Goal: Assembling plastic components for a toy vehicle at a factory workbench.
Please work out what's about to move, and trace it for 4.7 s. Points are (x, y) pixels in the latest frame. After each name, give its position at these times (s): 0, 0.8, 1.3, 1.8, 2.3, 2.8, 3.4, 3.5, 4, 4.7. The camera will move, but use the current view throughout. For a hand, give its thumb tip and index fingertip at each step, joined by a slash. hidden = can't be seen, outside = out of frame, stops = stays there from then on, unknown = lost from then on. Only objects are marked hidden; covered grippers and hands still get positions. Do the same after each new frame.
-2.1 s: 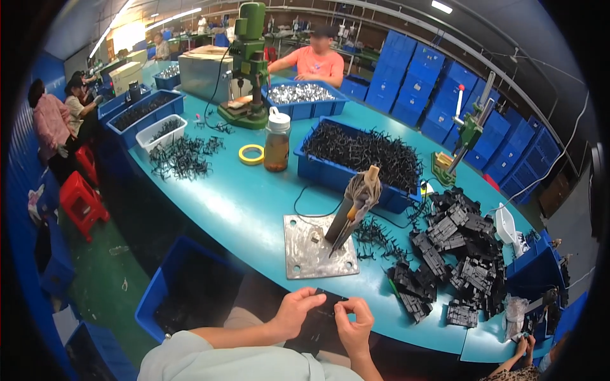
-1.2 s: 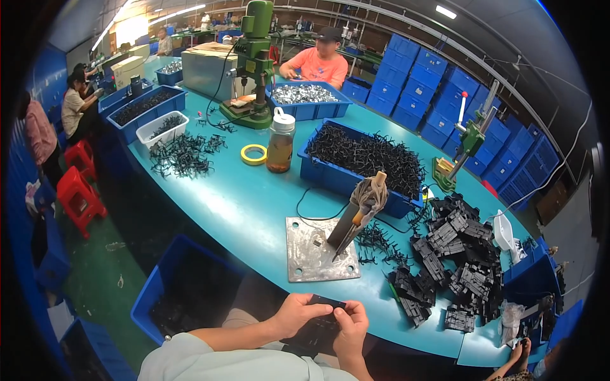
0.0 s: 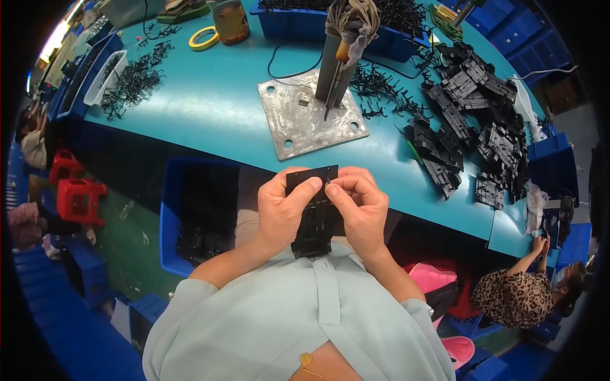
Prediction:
black plastic toy car chassis: (312, 211) (316, 196) (333, 189) (332, 191) (329, 194) (319, 197) (319, 184) (319, 183) (318, 176) (316, 174)
left hand: (315, 180)/(317, 178) (320, 180)/(322, 170) (335, 176)/(336, 157) (327, 173)/(333, 163) (324, 173)/(325, 162) (313, 161)/(321, 160) (314, 136)/(324, 142) (314, 132)/(324, 139) (314, 120)/(325, 131) (313, 115)/(328, 126)
right hand: (332, 187)/(332, 186) (336, 178)/(343, 177) (332, 191)/(345, 160) (343, 192)/(343, 170) (354, 191)/(341, 169) (351, 173)/(345, 166) (356, 154)/(347, 155) (355, 151)/(347, 152) (359, 138)/(349, 143) (361, 132)/(349, 140)

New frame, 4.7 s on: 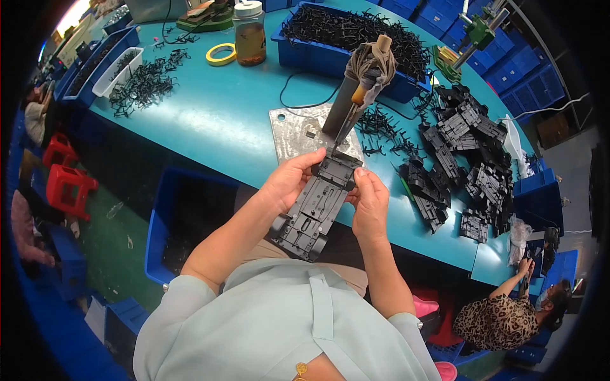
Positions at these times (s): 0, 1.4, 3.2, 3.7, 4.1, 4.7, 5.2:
left hand: (321, 149)/(332, 161) (320, 149)/(331, 163) (297, 149)/(313, 159) (301, 147)/(317, 156) stops
right hand: (362, 169)/(351, 175) (361, 169)/(351, 177) (344, 162)/(335, 168) unknown

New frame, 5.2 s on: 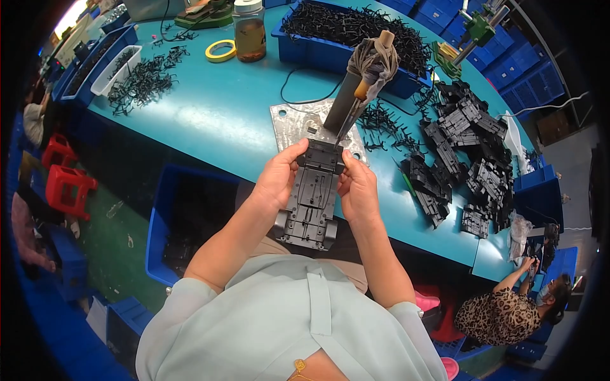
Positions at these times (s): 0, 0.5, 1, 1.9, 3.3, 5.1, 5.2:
black plastic toy car chassis: (314, 194) (311, 199) (311, 193) (323, 212) (229, 155) (189, 107) (190, 105)
left hand: (303, 138)/(316, 149) (302, 145)/(313, 154) (302, 142)/(318, 149) (323, 178)/(326, 182) (211, 107)/(221, 115) (190, 79)/(184, 71) (191, 79)/(185, 72)
right hand: (349, 151)/(339, 157) (347, 157)/(336, 160) (346, 151)/(344, 163) (347, 185)/(353, 194) (384, 195)/(380, 197) (466, 173)/(470, 169) (470, 174)/(474, 170)

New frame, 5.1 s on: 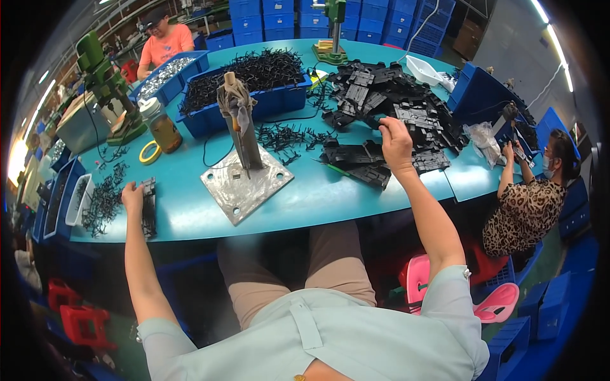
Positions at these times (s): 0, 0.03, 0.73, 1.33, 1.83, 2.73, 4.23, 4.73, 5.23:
black plastic toy car chassis: (381, 116) (380, 114) (323, 200) (276, 257) (272, 259) (284, 256) (266, 266) (263, 274) (265, 278)
small black plastic clip: hidden hidden hidden hidden (304, 162) (332, 188) (268, 291) (267, 292) (280, 290)
left hand: (139, 185)/(132, 181) (140, 185)/(133, 181) (244, 223)/(256, 220) (266, 273)/(270, 267) (264, 275)/(267, 269) (283, 265)/(283, 260) (263, 288)/(265, 282) (262, 293)/(261, 291) (264, 295)/(263, 294)
right hand: (382, 127)/(383, 121) (386, 124)/(387, 119) (362, 162)/(357, 165) (309, 165)/(308, 157) (312, 164)/(311, 163) (336, 183)/(330, 180) (285, 291)/(273, 292) (282, 298)/(272, 293) (283, 290)/(284, 286)

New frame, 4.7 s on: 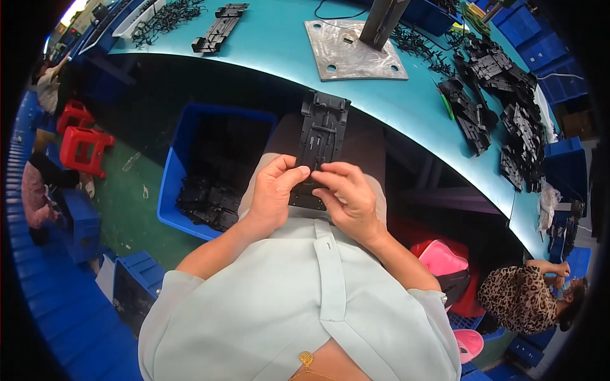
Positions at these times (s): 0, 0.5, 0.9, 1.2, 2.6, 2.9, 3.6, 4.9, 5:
black plastic toy car chassis: (319, 150) (317, 157) (317, 148) (312, 155) (312, 137) (312, 146) (306, 142) (388, 121) (385, 115)
small black plastic clip: (314, 171) (324, 179) hidden hidden hidden (321, 176) (317, 174) hidden hidden
left hand: (304, 170)/(305, 168) (304, 174)/(304, 173) (306, 167)/(308, 165) (302, 164)/(307, 163) (308, 165)/(309, 162) (309, 168)/(312, 159) (305, 168)/(308, 154) (344, 116)/(353, 91) (335, 95)/(339, 78)
right hand: (322, 189)/(320, 176) (329, 181)/(329, 178) (318, 182)/(319, 182) (315, 178)/(316, 180) (317, 171)/(315, 182) (324, 177)/(322, 185) (319, 175)/(318, 184) (379, 125)/(369, 117) (383, 120)/(372, 110)

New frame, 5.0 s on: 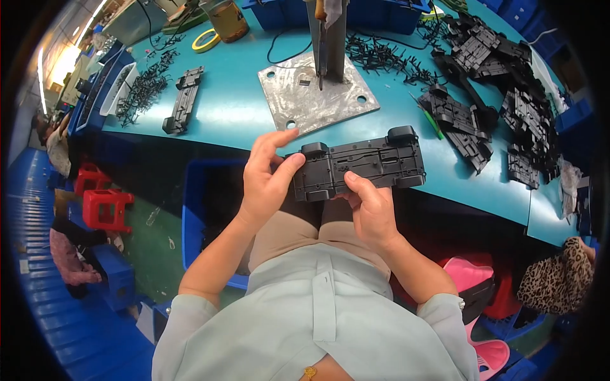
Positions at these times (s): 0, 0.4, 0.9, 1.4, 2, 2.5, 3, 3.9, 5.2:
black plastic toy car chassis: (356, 167) (351, 144) (343, 112) (344, 105) stops
left hand: (297, 158)/(297, 139) (290, 129)/(309, 135) (288, 103)/(301, 108) (291, 89)/(303, 97) (288, 85)/(302, 92) stops
right hand: (353, 174)/(341, 164) (348, 151)/(336, 144) (342, 113)/(328, 114) (343, 107)/(329, 108) (342, 103)/(327, 105) (343, 103)/(328, 105) (342, 103)/(328, 105) (343, 103)/(327, 106) (360, 92)/(335, 99)

